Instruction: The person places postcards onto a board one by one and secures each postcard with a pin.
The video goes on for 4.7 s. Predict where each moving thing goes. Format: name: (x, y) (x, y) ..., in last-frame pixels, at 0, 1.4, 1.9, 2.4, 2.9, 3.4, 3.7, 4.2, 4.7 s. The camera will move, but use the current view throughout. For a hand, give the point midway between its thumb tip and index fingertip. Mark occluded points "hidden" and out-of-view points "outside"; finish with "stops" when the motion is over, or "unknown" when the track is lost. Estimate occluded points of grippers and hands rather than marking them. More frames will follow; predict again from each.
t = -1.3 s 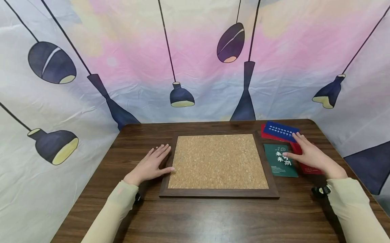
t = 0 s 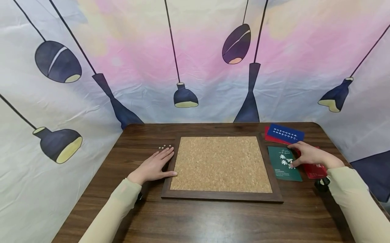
green postcard with white lettering: (284, 163) (285, 163) (284, 162) (285, 162) (285, 151) (273, 142) (258, 139) (234, 140) (216, 144)
right hand: (285, 158) (285, 156) (284, 153) (286, 152) (290, 142) (279, 133) (263, 131) (238, 133) (219, 137)

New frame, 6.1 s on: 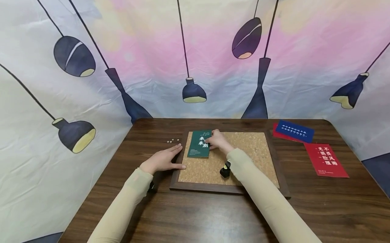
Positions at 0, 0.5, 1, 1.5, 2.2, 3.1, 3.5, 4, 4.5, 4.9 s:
right hand: (204, 136) (202, 137) (202, 136) (202, 136) (201, 141) (203, 158) (204, 161) stops

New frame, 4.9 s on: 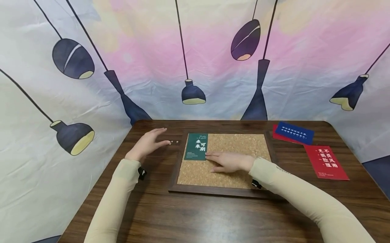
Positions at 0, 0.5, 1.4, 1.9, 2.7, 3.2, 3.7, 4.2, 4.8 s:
small metal pushpin: (167, 144) (167, 144) (168, 143) (168, 143) (167, 141) (166, 139) (167, 136) (169, 135) (177, 134)
left hand: (163, 136) (159, 140) (162, 143) (163, 143) (162, 141) (160, 140) (161, 137) (164, 135) (172, 134)

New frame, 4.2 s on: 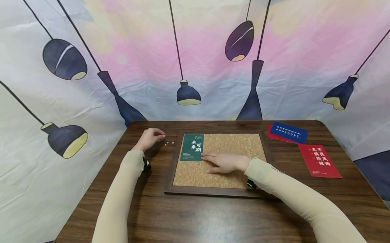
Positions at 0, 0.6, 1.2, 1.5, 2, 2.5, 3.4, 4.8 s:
small metal pushpin: (165, 136) (172, 135) (181, 132) (184, 133) (192, 133) (200, 136) stops
left hand: (160, 136) (167, 135) (176, 132) (178, 133) (187, 133) (195, 136) (198, 137) (199, 137)

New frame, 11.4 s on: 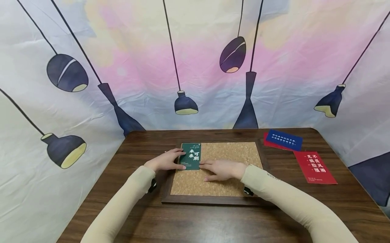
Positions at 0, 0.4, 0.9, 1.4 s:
right hand: (197, 174) (207, 168) (229, 154) (262, 135)

